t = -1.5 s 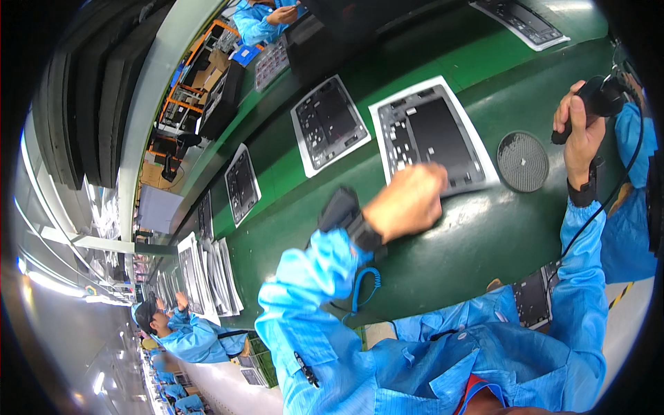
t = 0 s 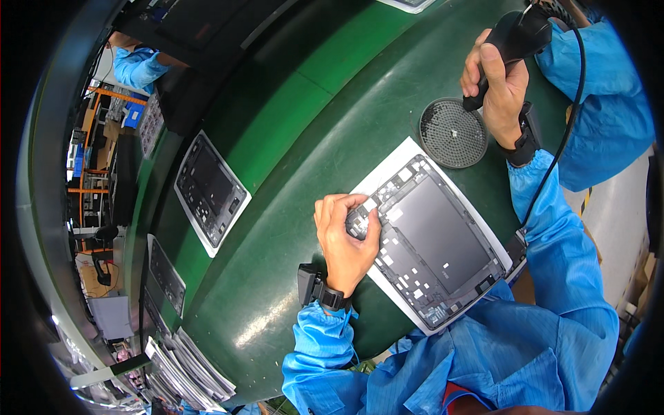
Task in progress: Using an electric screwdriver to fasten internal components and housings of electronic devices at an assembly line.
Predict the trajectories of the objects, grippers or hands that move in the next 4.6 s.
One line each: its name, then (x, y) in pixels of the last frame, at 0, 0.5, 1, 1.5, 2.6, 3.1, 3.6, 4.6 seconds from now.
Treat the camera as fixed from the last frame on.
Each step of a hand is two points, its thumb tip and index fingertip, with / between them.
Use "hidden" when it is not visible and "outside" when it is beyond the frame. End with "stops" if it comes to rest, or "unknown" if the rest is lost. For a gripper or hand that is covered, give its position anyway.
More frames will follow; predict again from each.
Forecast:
black electric screwdriver: (508, 47) (504, 46) (505, 46) (515, 49) (378, 140) (381, 144) (380, 143) (514, 39)
black tablet housing with white foam sheet: (431, 239) (430, 239) (430, 238) (431, 243) (423, 254) (423, 254) (423, 254) hidden
right hand: (485, 48)/(475, 46) (480, 48)/(471, 48) (484, 47)/(470, 44) (494, 46)/(473, 37) (349, 155)/(349, 161) (349, 174)/(348, 151) (350, 174)/(349, 150) (492, 38)/(478, 35)

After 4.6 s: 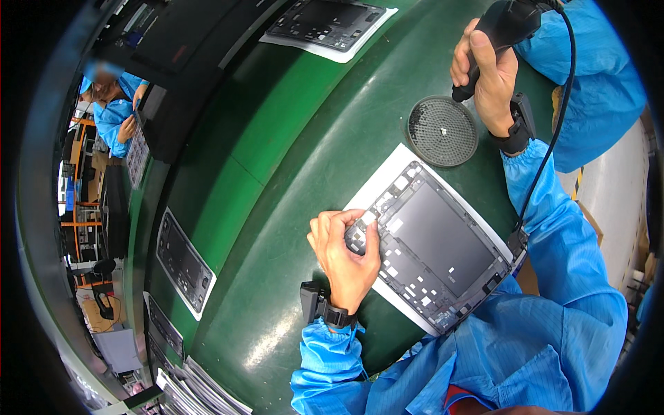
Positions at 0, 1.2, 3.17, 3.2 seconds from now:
black electric screwdriver: (500, 33) (351, 167) (332, 264) (346, 254)
black tablet housing with white foam sheet: hidden (428, 266) (398, 306) (398, 306)
right hand: (479, 35)/(463, 33) (329, 198)/(317, 172) (304, 277)/(297, 249) (319, 265)/(307, 232)

